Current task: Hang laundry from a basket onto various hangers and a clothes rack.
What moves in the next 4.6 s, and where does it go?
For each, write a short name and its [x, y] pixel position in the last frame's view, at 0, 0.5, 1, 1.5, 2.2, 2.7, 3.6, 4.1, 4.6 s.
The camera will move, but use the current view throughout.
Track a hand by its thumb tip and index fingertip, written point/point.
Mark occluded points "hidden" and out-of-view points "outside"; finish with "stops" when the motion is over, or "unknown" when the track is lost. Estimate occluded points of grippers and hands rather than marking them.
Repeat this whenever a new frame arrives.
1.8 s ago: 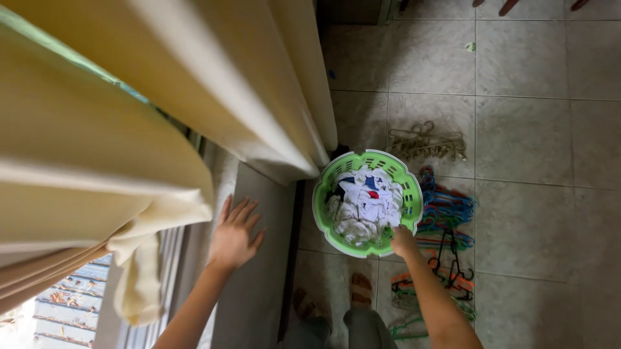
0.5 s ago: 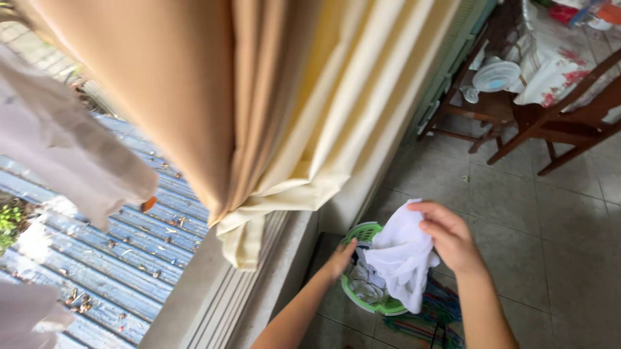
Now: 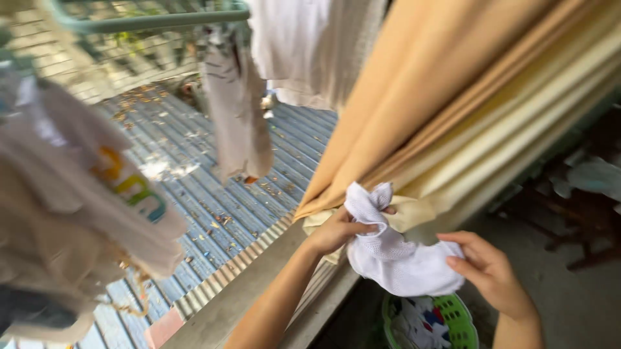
small white tank top: [398, 254] [271, 248] [246, 236] [211, 225] [252, 218] [244, 200] [229, 199] [214, 197] [222, 162]
teal rectangular clip hanger: [146, 15] [146, 15] [146, 15] [146, 15] [146, 15] [146, 15] [146, 15] [146, 15] outside
left hand: [377, 231]/[387, 215] [256, 203]/[268, 178] [237, 165]/[227, 157] [202, 140]/[194, 133] [194, 170]/[207, 159] [197, 169]/[194, 155] [218, 139]/[215, 136] [203, 127]/[201, 126] [228, 90]/[224, 84]
right hand: [450, 261]/[441, 239] [298, 180]/[294, 181] [256, 154]/[249, 156] [220, 193]/[221, 192] [264, 126]/[257, 111] [266, 127]/[263, 119] [219, 129]/[218, 119] [255, 42]/[256, 36] [222, 34]/[223, 35]

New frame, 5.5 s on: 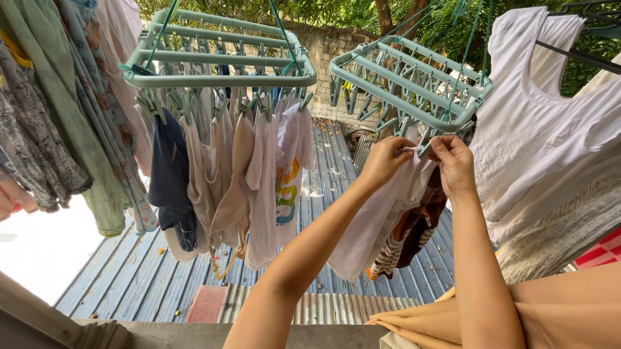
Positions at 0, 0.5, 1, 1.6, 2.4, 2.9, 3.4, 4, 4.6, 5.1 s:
small white tank top: [374, 221] [376, 223] [376, 217] [379, 236] [366, 204] [368, 223] [373, 216] [373, 216] [389, 215] [389, 215]
teal rectangular clip hanger: [409, 83] [408, 82] [409, 83] [415, 84] [395, 76] [400, 79] [399, 82] [402, 80] [419, 108] [419, 108]
left hand: [414, 154]/[414, 146] [416, 155]/[414, 151] [408, 153]/[403, 156] [421, 148]/[414, 148] [374, 184]/[369, 169] [366, 165]/[362, 165] [393, 149]/[387, 148] [394, 141]/[387, 135] outside outside
right hand: [435, 138]/[436, 140] [432, 136]/[433, 134] [428, 128]/[435, 131] [427, 130]/[432, 131] [394, 134]/[408, 127] [403, 123]/[403, 128] [406, 123]/[406, 124] [414, 135]/[411, 132] outside outside

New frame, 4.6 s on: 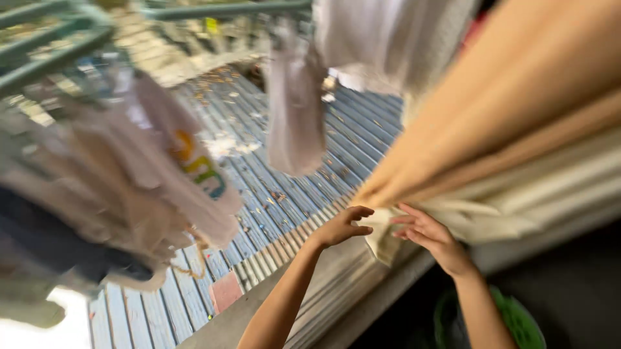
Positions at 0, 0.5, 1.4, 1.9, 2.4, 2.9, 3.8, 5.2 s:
white shorts with thin stripes: hidden hidden outside [495, 335] [604, 322] [506, 315] [306, 201] [260, 190]
teal rectangular clip hanger: [228, 10] [228, 10] [228, 10] [228, 10] [228, 10] [228, 10] [228, 10] outside
left hand: [372, 232]/[372, 213] [483, 310]/[489, 296] [483, 267]/[484, 266] [484, 261]/[485, 261] [529, 280]/[518, 284] [538, 269]/[549, 267] [257, 172]/[249, 164] [245, 109]/[243, 109]
right hand: [408, 232]/[403, 205] outside [465, 334]/[467, 337] [514, 341]/[513, 338] outside [591, 327]/[590, 313] [337, 172]/[337, 162] [277, 22]/[276, 29]

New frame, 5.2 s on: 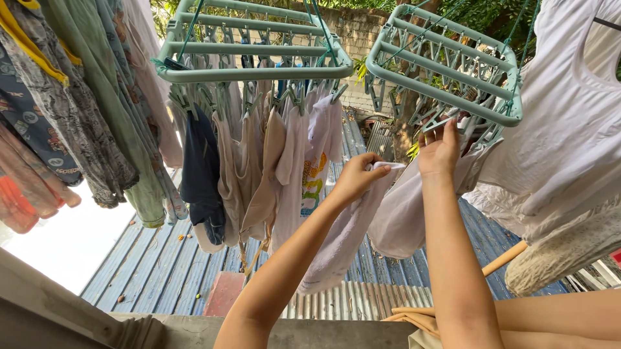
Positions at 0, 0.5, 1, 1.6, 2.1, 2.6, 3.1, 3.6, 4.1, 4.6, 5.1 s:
white shorts with thin stripes: [347, 233] [374, 219] [383, 212] [386, 229] [377, 191] [384, 208] [386, 197] [387, 204] [387, 204] hidden hidden
teal rectangular clip hanger: [444, 66] [443, 67] [447, 66] [445, 64] [439, 63] [440, 67] [445, 69] [441, 108] hidden hidden hidden
left hand: [390, 169]/[387, 166] [426, 148]/[421, 147] [440, 138]/[431, 131] [373, 181]/[374, 166] [374, 167]/[368, 164] [412, 138]/[404, 136] [410, 129]/[395, 121] outside outside outside outside
right hand: [456, 120]/[450, 123] [454, 112]/[453, 113] [460, 116]/[460, 115] [425, 126]/[421, 126] [436, 111]/[432, 115] [432, 108]/[432, 110] [431, 127]/[431, 119] outside outside outside outside

